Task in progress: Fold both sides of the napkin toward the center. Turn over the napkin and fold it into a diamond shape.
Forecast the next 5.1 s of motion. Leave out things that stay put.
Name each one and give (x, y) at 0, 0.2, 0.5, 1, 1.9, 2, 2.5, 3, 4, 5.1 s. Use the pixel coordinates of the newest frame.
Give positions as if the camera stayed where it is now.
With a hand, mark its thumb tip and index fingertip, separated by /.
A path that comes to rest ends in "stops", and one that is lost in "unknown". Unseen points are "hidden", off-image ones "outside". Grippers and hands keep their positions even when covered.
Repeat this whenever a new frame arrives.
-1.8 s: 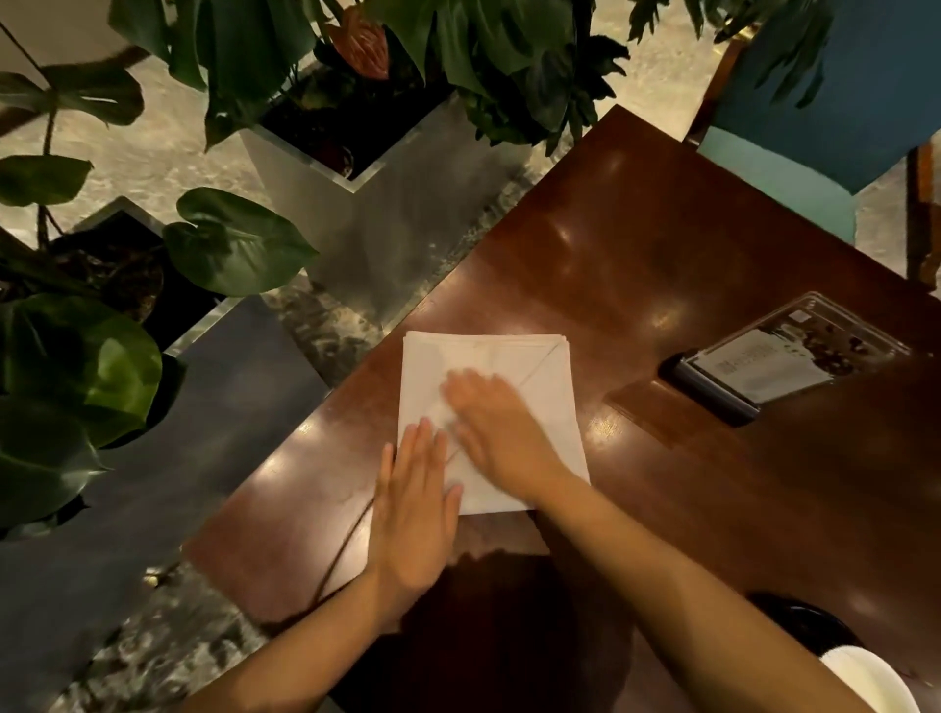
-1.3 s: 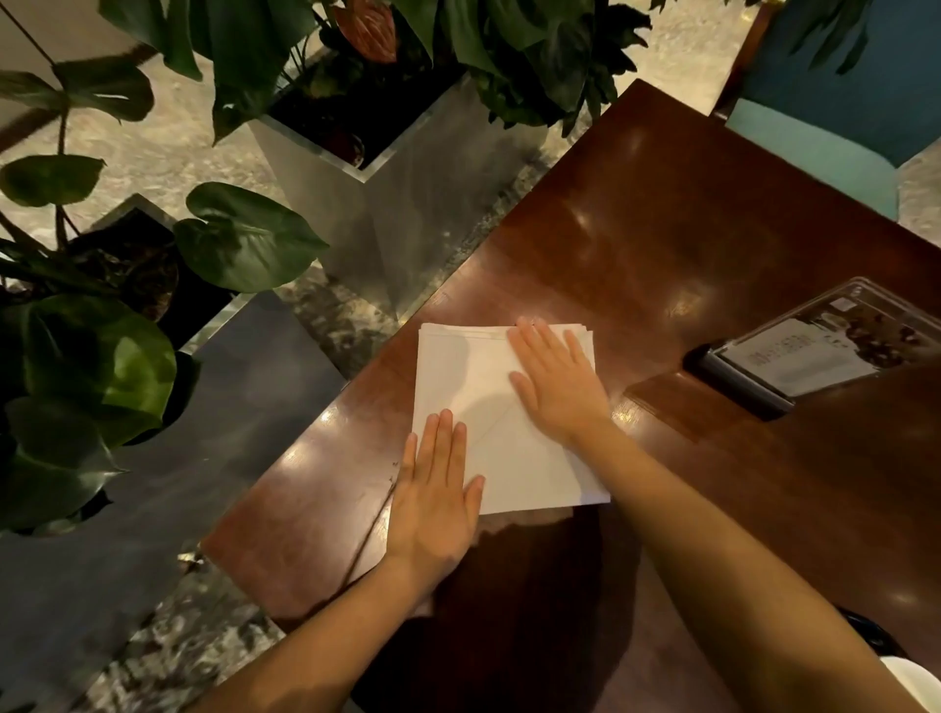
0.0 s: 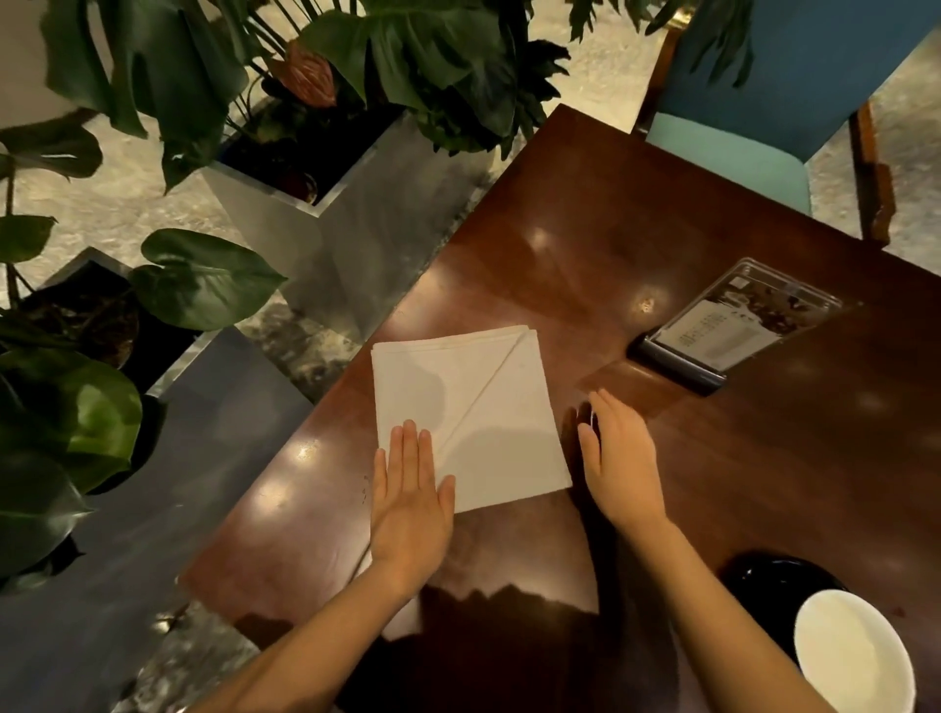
white cloth napkin: (465, 419) (479, 426) (476, 429) (484, 426) (513, 390) (515, 385) (520, 405) (516, 429) (494, 455) (495, 437)
left hand: (442, 470)/(415, 444) (474, 480)/(439, 438) (372, 386)/(373, 390) (388, 381)/(386, 375) (397, 360)/(413, 328) (402, 346)/(418, 329) (389, 307)/(401, 300) (404, 351)/(421, 346) (368, 472)/(408, 469) (482, 390)/(486, 384)
right hand: (584, 423)/(594, 391) (592, 461)/(603, 457) (582, 453)/(588, 456) (590, 450)/(592, 448) (635, 407)/(633, 385) (637, 401)/(636, 381) (676, 394)/(662, 381) (643, 425)/(635, 415) (598, 512)/(589, 503) (516, 376)/(509, 374)

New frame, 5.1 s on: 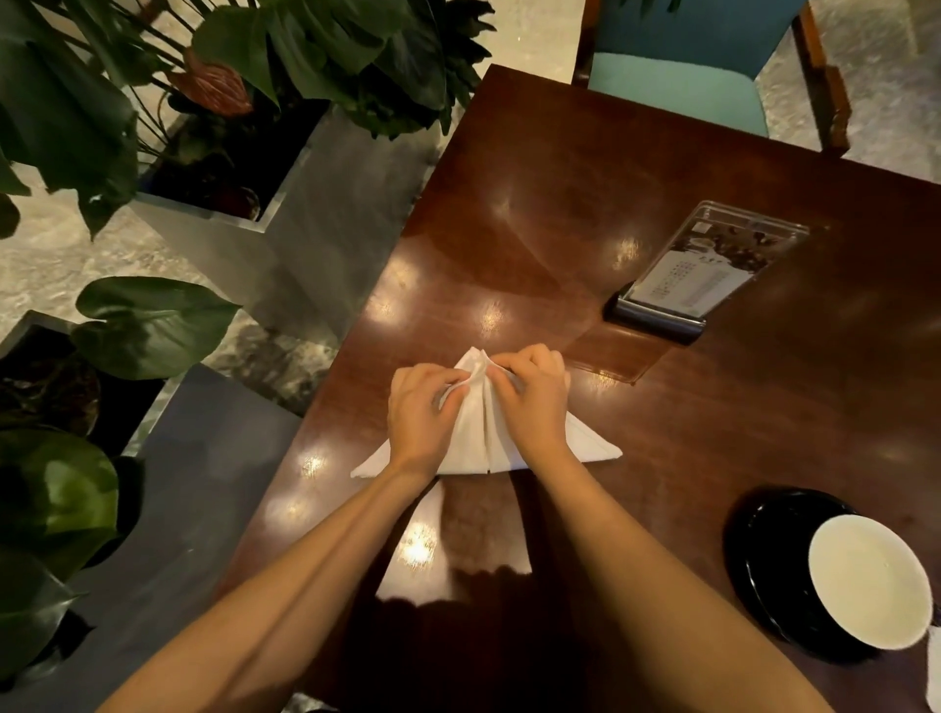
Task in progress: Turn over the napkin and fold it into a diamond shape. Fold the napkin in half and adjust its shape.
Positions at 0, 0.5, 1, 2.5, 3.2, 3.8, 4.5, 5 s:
white cloth napkin: (484, 429) (480, 426) (490, 420) (502, 437) (500, 477) (501, 484) (501, 474) (506, 455)
left hand: (462, 384)/(465, 377) (458, 386)/(457, 365) (484, 410)/(479, 410) (460, 399)/(459, 396) (446, 411)/(445, 408) (439, 417)/(441, 418) (430, 415)/(431, 415) (417, 453)/(424, 452)
right hand: (494, 363)/(486, 362) (491, 366)/(493, 365) (529, 407)/(521, 405) (599, 373)/(598, 372) (555, 489)/(557, 493) (504, 581)/(505, 582) (505, 567)/(500, 555) (576, 509)/(577, 515)

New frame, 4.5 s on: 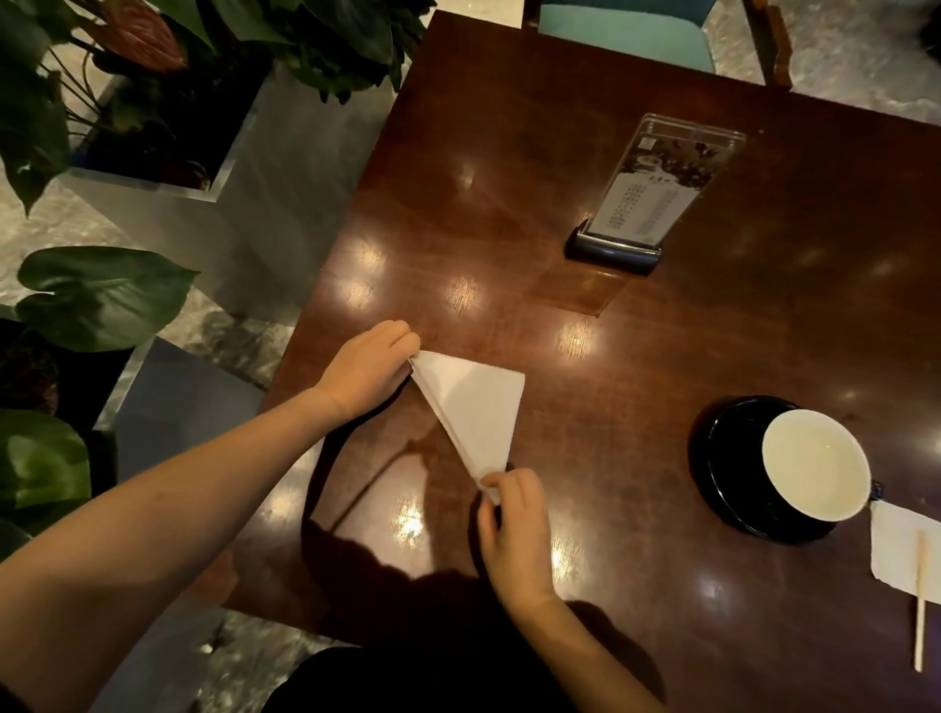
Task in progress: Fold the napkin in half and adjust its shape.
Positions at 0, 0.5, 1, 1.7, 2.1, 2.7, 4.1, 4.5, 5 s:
white cloth napkin: (476, 409) (480, 390) (477, 381) (474, 382) (485, 385) (459, 385) (493, 382) (488, 356) (486, 352)
left hand: (403, 360)/(404, 360) (393, 397)/(400, 395) (397, 383)/(403, 376) (403, 363)/(405, 324) (456, 388)/(439, 347) (437, 377)/(428, 337) (504, 329)/(503, 333) (500, 315)/(489, 337) (453, 362)/(438, 390)
right hand: (487, 493)/(481, 481) (551, 434)/(552, 440) (534, 430)/(535, 424) (543, 420)/(539, 417) (557, 407)/(552, 408) (474, 379)/(485, 337) (496, 358)/(497, 376) (535, 343)/(537, 368) (527, 353)/(535, 381)

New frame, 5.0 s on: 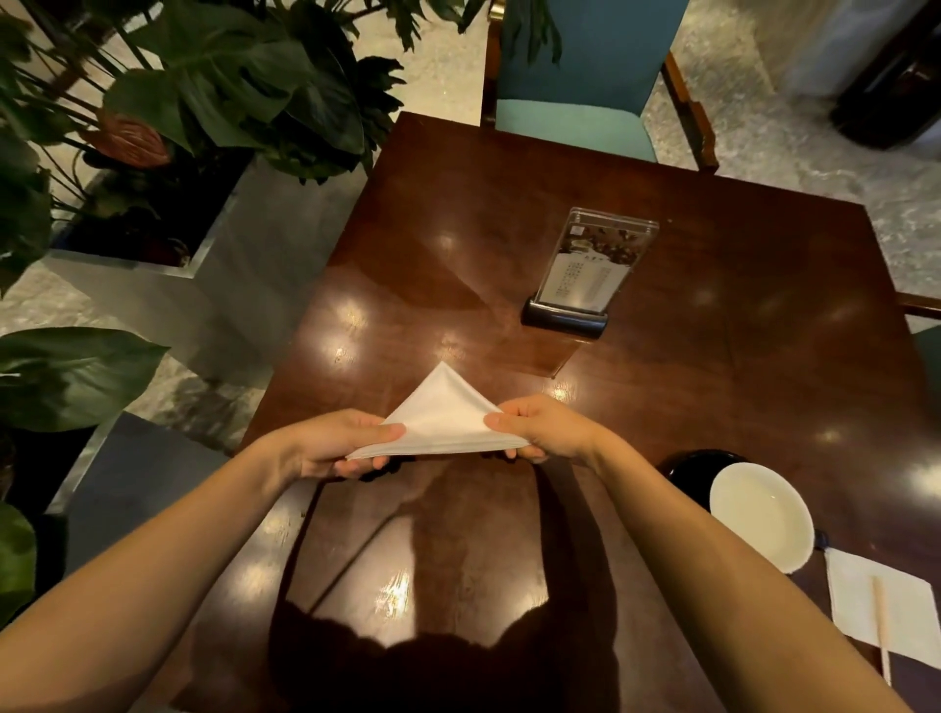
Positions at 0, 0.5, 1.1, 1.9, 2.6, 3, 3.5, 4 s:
white cloth napkin: (444, 419) (437, 447) (446, 445) (546, 491) (575, 496) (582, 493) (586, 497) (578, 495)
left hand: (411, 431)/(398, 458) (492, 435)/(487, 401) (390, 454)/(377, 416) (537, 517)/(525, 520) (569, 570)/(566, 553) (567, 569)/(566, 564) (566, 594)/(565, 588) (557, 588)/(560, 602)
right hand: (484, 418)/(492, 446) (491, 436)/(504, 454) (490, 438)/(506, 445) (570, 444)/(566, 442) (589, 445)/(582, 432) (622, 445)/(609, 444) (585, 406)/(596, 429) (555, 411)/(551, 411)

